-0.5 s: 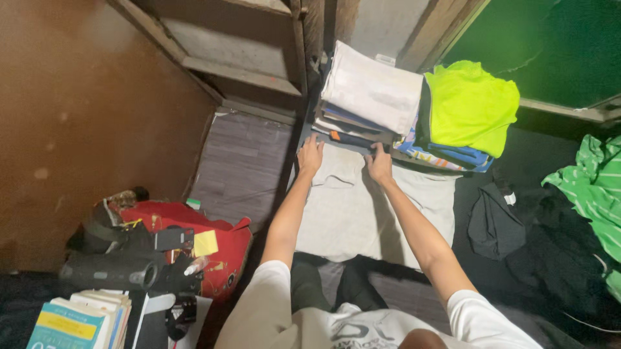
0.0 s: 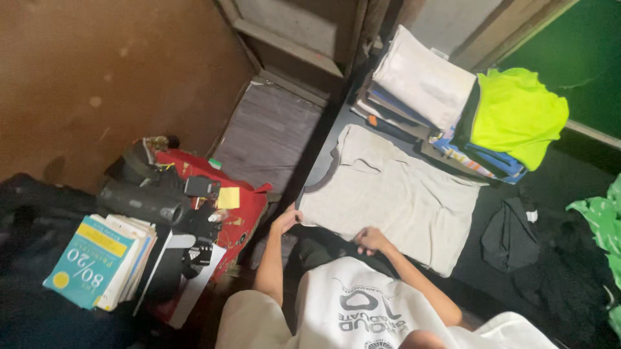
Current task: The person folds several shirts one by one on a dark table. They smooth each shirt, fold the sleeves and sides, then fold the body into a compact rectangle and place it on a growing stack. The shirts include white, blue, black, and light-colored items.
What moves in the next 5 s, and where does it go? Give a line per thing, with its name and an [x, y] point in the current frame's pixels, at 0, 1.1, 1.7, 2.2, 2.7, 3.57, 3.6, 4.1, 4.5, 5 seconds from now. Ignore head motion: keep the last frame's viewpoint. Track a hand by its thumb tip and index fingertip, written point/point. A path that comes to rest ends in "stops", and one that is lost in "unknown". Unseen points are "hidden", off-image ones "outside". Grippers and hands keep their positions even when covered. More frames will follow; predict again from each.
light gray T-shirt with dark chest band: [390, 199] [388, 205] [394, 204] [398, 204] [399, 202] [401, 202] [402, 202] [399, 205] [411, 211] [422, 206]
left hand: [307, 214]/[308, 193] [308, 234]/[307, 229] [297, 234]/[312, 225] [306, 232]/[313, 223] [332, 231]/[335, 215] [325, 214]/[317, 212] [324, 214]/[317, 212] [321, 216]/[311, 212] [318, 224]/[330, 218] [331, 209]/[328, 202]
right hand: [361, 238]/[356, 236] [334, 245]/[340, 245] [345, 249]/[343, 238] [347, 230]/[350, 231] [351, 212]/[358, 208] [437, 266]/[449, 262] [436, 269]/[450, 265] [439, 269]/[436, 275] [480, 277]/[481, 271] [504, 273]/[510, 267]

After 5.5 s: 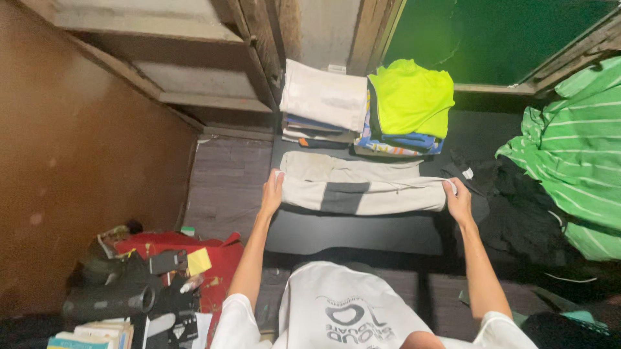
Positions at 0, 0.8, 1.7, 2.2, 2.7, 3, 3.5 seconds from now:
light gray T-shirt with dark chest band: [359, 187] [355, 189] [313, 190] [312, 191] stops
left hand: [281, 174]/[281, 173] [337, 207]/[331, 185] [273, 190]/[284, 190] [294, 194]/[275, 186] [299, 180]/[291, 165] [302, 165]/[299, 164] [300, 178]/[290, 169]
right hand: [442, 180]/[443, 181] [422, 205]/[428, 211] [299, 215]/[300, 205] [330, 180]/[337, 170] [327, 176]/[330, 174] [325, 174]/[329, 173] [333, 175]/[335, 175]

